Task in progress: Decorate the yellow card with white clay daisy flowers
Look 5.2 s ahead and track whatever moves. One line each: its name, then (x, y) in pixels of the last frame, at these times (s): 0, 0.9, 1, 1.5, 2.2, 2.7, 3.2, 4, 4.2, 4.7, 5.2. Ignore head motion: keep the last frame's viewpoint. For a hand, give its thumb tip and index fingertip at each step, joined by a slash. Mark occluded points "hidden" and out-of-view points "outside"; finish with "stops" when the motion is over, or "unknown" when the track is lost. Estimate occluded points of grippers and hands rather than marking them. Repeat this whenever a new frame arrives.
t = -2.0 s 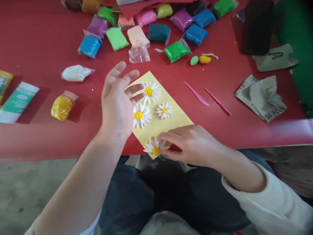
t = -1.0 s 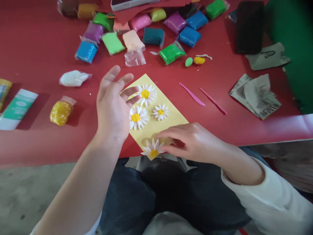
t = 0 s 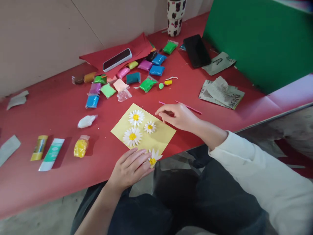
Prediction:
white clay daisy with incomplete petals: (153, 159) (153, 159) (153, 159) (153, 159) (153, 159) (153, 159) (153, 159) (153, 159) (153, 159) (153, 159) (146, 157)
left hand: (151, 166)/(148, 165) (140, 160)/(140, 158) (140, 160)/(140, 159) (113, 141)/(113, 137) (111, 128)/(116, 114) (117, 120)/(122, 116) stops
right hand: (160, 114)/(156, 115) (160, 110)/(156, 111) (161, 107)/(157, 108) (160, 112)/(156, 109) (163, 116)/(156, 114) (160, 117)/(157, 114) (160, 118)/(157, 116) (160, 118)/(157, 117) (160, 119)/(157, 117) (160, 118)/(157, 116) (146, 157)/(144, 155)

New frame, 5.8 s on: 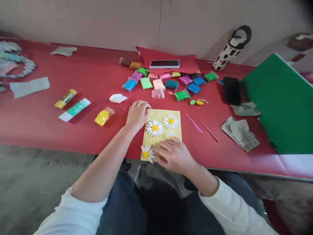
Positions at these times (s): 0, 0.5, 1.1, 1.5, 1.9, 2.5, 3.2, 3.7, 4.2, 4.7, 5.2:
white clay daisy with incomplete petals: (147, 154) (150, 153) (153, 153) (153, 153) (151, 156) (146, 157) (150, 158) stops
left hand: (147, 110)/(151, 110) (147, 110)/(151, 109) (147, 110)/(151, 109) (147, 110)/(151, 109) (148, 110)/(151, 109) (148, 110)/(151, 110) (147, 110)/(151, 109) (146, 110)/(151, 109) (147, 110)/(151, 108) (146, 110)/(151, 109) (155, 126)/(156, 114)
right hand: (157, 154)/(153, 149) (158, 154)/(157, 151) (162, 151)/(159, 150) (157, 159)/(154, 150) (154, 159)/(152, 153) (154, 160)/(149, 155) (169, 144)/(164, 139) (186, 130)/(178, 129) (184, 127)/(178, 125) (182, 127)/(178, 121) (170, 146)/(172, 136)

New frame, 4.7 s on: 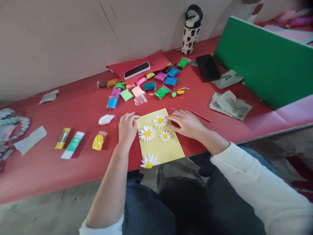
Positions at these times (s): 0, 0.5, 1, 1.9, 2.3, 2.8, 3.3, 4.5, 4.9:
yellow card: (159, 136) (159, 136) (159, 136) (159, 136) (159, 136) (157, 137) (151, 140) (154, 120) (149, 121)
small white clay daisy: (165, 136) (167, 138) (166, 141) (166, 141) (166, 141) (166, 141) (166, 141) (166, 141) (156, 126)
large white clay daisy: (147, 134) (148, 133) (149, 135) (135, 123) stops
left hand: (134, 120)/(139, 118) (146, 133)/(144, 121) (149, 144)/(147, 130) (127, 129)/(130, 120) (128, 127)/(133, 121) (133, 123)/(134, 113) (133, 121)/(130, 112) (140, 120)/(144, 116) (139, 120)/(143, 116)
right hand: (171, 123)/(166, 118) (166, 145)/(166, 135) (165, 130)/(164, 128) (182, 106)/(177, 106) (174, 115)/(170, 113) (177, 112)/(171, 111) (168, 114)/(160, 112) (168, 112)/(166, 104) (159, 133)/(156, 118)

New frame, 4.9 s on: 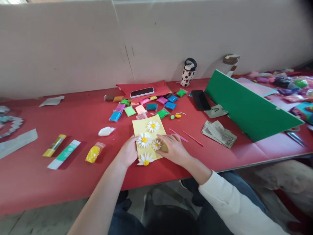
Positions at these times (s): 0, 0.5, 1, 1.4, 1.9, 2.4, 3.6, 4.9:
white clay daisy with incomplete petals: (146, 161) (146, 161) (147, 160) (150, 155) (154, 149) (156, 149) (153, 148) (157, 153)
small white clay daisy: (157, 144) (160, 138) (158, 137) stops
left hand: (141, 136)/(145, 133) (142, 136)/(145, 133) (142, 136)/(148, 133) (137, 135)/(137, 128) (145, 145)/(145, 136) (152, 148)/(151, 142) (151, 146)/(148, 146) (113, 137)/(110, 129)
right hand: (158, 151)/(157, 136) (163, 143)/(161, 132) (152, 162)/(151, 156) (155, 156)/(154, 151) (158, 150)/(156, 144) (160, 145)/(158, 140) (164, 142)/(161, 142) (165, 143)/(162, 143)

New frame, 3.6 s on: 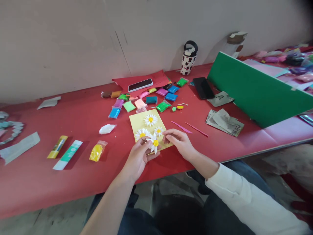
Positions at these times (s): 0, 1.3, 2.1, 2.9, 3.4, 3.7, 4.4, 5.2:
bag of white clay: (107, 129) (109, 130) (155, 143) (151, 152) (114, 145) (113, 146) (110, 150) (110, 150)
small piece of white clay: hidden hidden hidden hidden (174, 131) (166, 139) (163, 140) hidden
left hand: (153, 141)/(150, 140) (113, 134)/(109, 126) (160, 143)/(153, 144) (155, 149)/(150, 150) (121, 144)/(111, 142) (134, 149)/(128, 138) (164, 143)/(161, 131) (140, 131)/(155, 122)
right hand: (166, 136)/(163, 135) (167, 136)/(164, 137) (162, 140)/(159, 142) (158, 146)/(158, 151) (172, 130)/(171, 128) (164, 137)/(164, 141) (164, 139)/(164, 139) (158, 165)/(150, 160)

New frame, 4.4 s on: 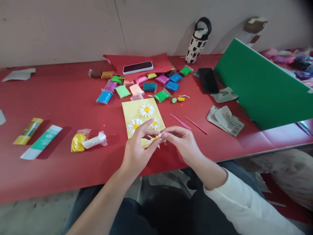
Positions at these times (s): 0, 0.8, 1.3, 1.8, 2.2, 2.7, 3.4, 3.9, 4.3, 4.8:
small piece of white clay: (160, 135) hidden hidden (141, 152) (146, 150) (152, 147) (158, 142) stops
left hand: (161, 138)/(159, 124) (133, 122)/(152, 113) (125, 127)/(150, 112) (120, 125)/(149, 111) (123, 126)/(148, 111) (130, 126)/(151, 113) (154, 144)/(159, 140) (161, 146)/(161, 139) (161, 142)/(164, 143) (160, 142)/(165, 141)
right hand: (162, 134)/(161, 134) (151, 164)/(142, 158) (147, 173)/(135, 158) (144, 171)/(140, 153) (143, 173)/(139, 155) (155, 146)/(146, 147) (163, 143)/(159, 141) (164, 142)/(160, 144) (161, 142)/(158, 144) (161, 140)/(159, 142)

